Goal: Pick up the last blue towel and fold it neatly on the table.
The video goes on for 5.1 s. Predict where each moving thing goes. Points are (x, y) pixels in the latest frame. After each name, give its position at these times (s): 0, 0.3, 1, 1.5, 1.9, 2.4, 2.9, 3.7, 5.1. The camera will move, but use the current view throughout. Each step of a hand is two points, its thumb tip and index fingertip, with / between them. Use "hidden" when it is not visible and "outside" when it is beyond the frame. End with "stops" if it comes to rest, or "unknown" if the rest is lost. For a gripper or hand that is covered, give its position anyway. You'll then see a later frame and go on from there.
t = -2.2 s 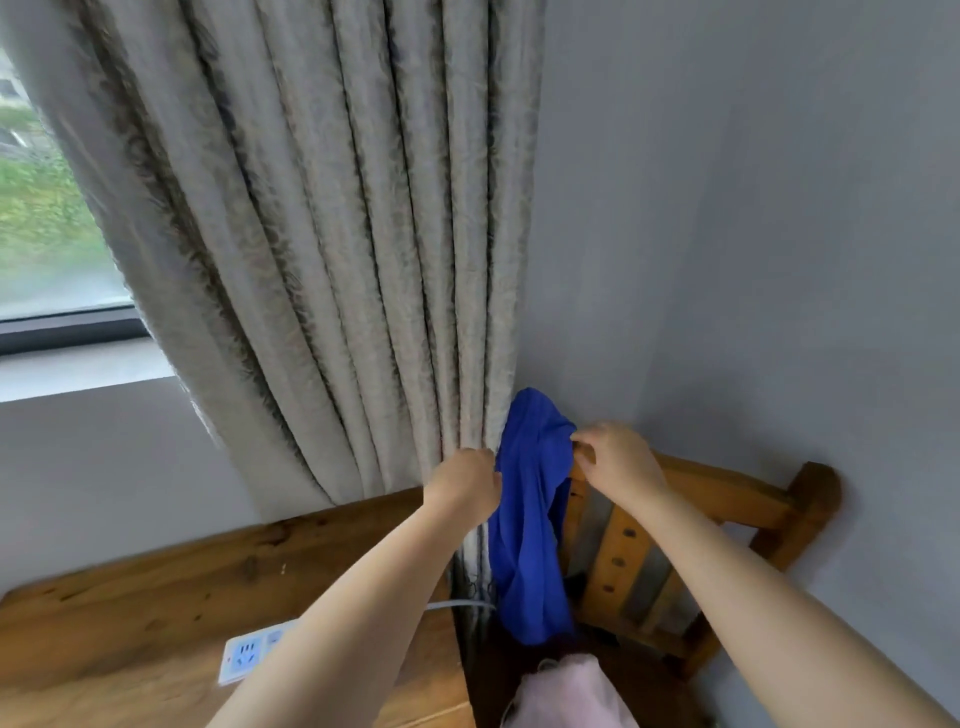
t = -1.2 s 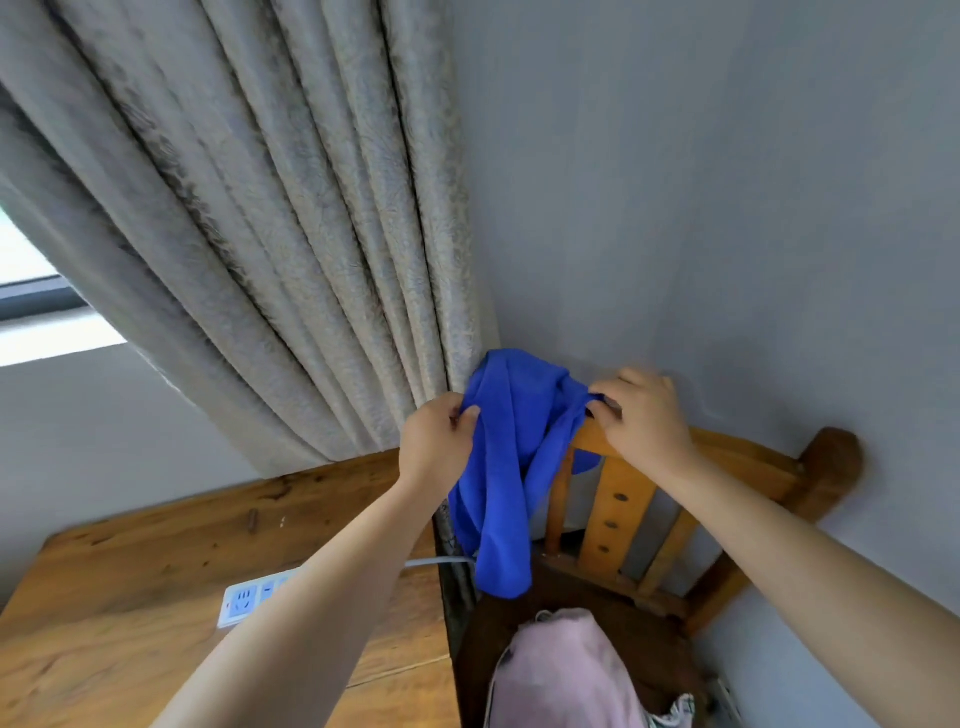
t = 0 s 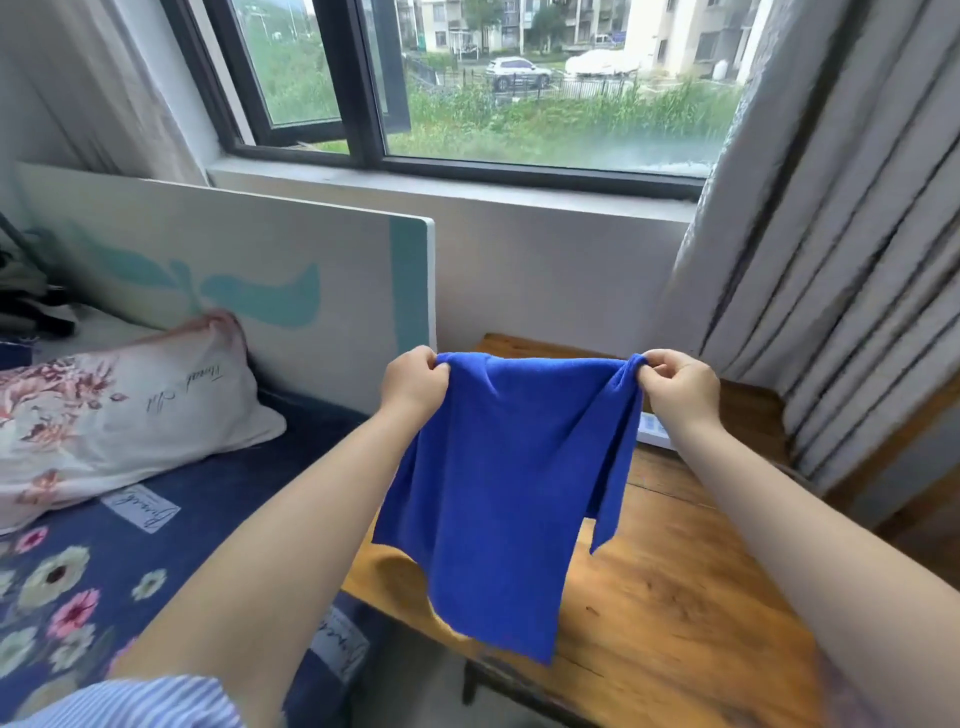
blue towel: (507, 488) (488, 414) (501, 478) (502, 480) (494, 468) (492, 311) (498, 371) (490, 490) (484, 523)
left hand: (435, 364)/(439, 377) (440, 336)/(439, 348) (463, 517)/(461, 526) (464, 509)/(459, 506) (432, 433)/(439, 426) (447, 216)/(453, 214) (413, 343)/(416, 344) (375, 513)/(384, 516) (451, 433)/(451, 432)
right hand: (636, 363)/(628, 361) (600, 339)/(594, 332) (551, 504)/(569, 497) (579, 530)/(584, 529) (601, 474)/(595, 476) (608, 241)/(607, 234) (599, 360)/(604, 365) (556, 581)/(557, 588) (573, 464)/(571, 466)

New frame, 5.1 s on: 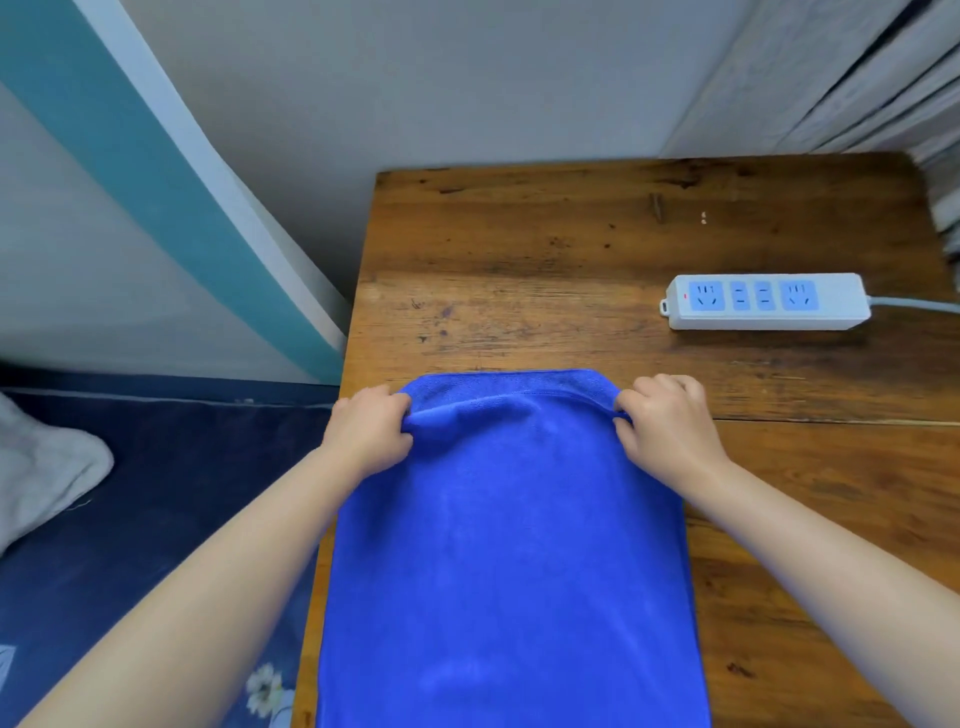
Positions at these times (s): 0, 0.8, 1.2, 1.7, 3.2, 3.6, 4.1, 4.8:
blue towel: (513, 555) (507, 543) (508, 560) (510, 542) (509, 525) (509, 533) (514, 517) (513, 530)
left hand: (397, 422)/(397, 423) (386, 413)/(386, 413) (427, 414)/(417, 410) (383, 387)/(378, 393) (363, 371)/(366, 372) (355, 370)/(360, 375) (365, 362)/(362, 364) (329, 370)/(340, 381)
right hand: (635, 419)/(631, 421) (609, 403)/(593, 398) (646, 410)/(632, 404) (652, 399)/(653, 386) (644, 367)/(632, 359) (657, 366)/(654, 368) (659, 358)/(649, 349) (650, 357)/(650, 361)

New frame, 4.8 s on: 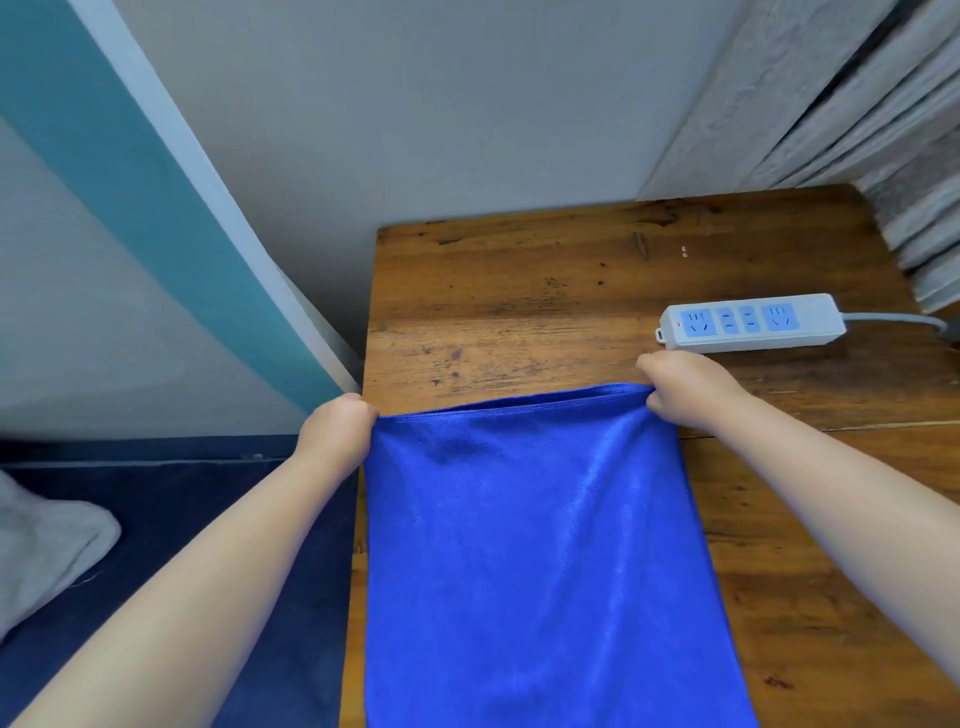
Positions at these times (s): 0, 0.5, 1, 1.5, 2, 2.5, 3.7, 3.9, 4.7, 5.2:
blue towel: (543, 563) (549, 627) (576, 560) (623, 660) (541, 305) (539, 486) (544, 556) (544, 556) (543, 547) (540, 599)
left hand: (350, 421)/(360, 430) (303, 443)/(328, 442) outside outside/(34, 361) (2, 173)/(80, 164) (323, 609)/(350, 584) (420, 494)/(420, 490) (476, 422)/(468, 393) (387, 390)/(391, 377) (361, 469)/(361, 461)
right hand: (654, 384)/(657, 388) (738, 421)/(748, 434) unknown

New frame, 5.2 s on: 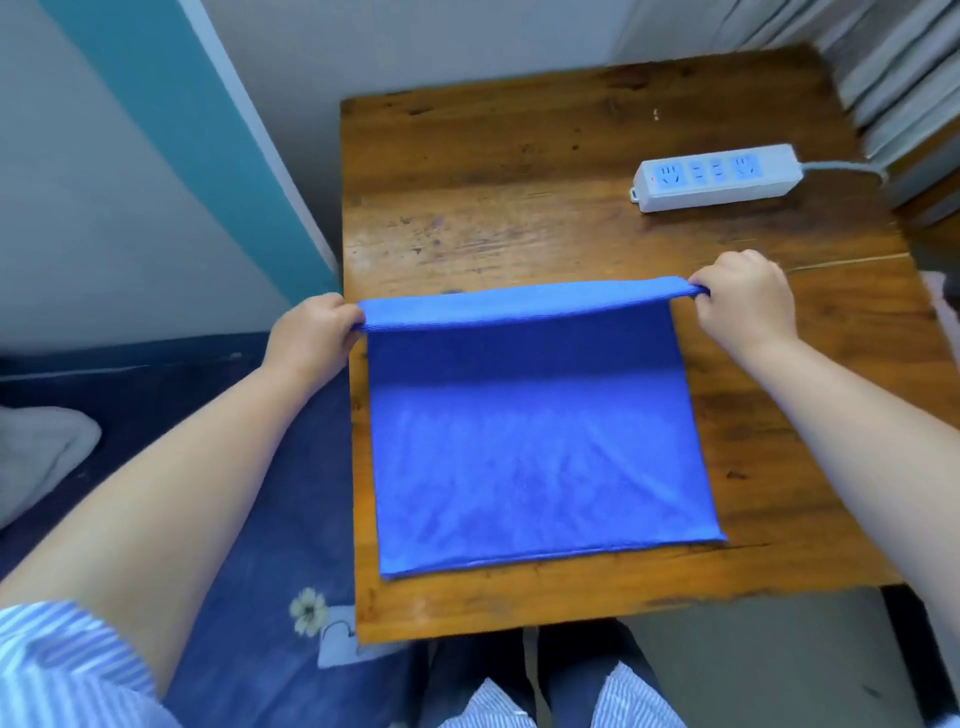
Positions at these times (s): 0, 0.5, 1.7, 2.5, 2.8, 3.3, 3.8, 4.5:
blue towel: (533, 420) (555, 461) (546, 464) (546, 464) (546, 464) (554, 462) (626, 468) (714, 434)
left hand: (354, 320)/(352, 316) (350, 512)/(354, 512) (415, 536)/(429, 518) (457, 420)/(431, 378) (516, 424)/(511, 381) (566, 423)/(575, 373) (652, 359)/(640, 325) (694, 282)/(734, 277)
right hand: (709, 281)/(699, 273) (767, 438)/(757, 432) (669, 501)/(656, 486) (652, 423)/(686, 381) (683, 479)/(733, 440) (692, 509)/(694, 503) (766, 435)/(773, 429) (845, 370)/(837, 352)

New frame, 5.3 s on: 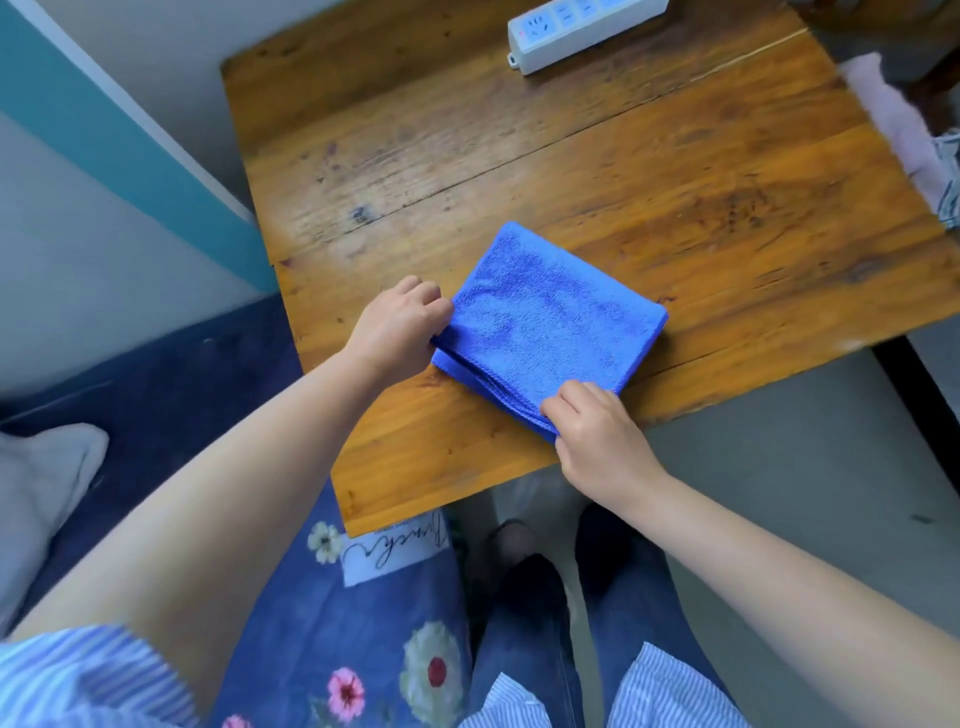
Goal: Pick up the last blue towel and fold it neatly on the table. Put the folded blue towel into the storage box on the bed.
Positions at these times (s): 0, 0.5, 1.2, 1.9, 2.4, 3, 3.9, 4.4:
blue towel: (547, 327) (533, 342) (546, 332) (480, 377) outside hidden outside outside
left hand: (416, 325)/(426, 323) (442, 347)/(429, 340) (447, 362)/(429, 351) (408, 443)/(395, 446) outside unknown
right hand: (587, 450)/(565, 443) (569, 350)/(555, 329) (548, 251)/(539, 202) (475, 272)/(457, 268) outside unknown

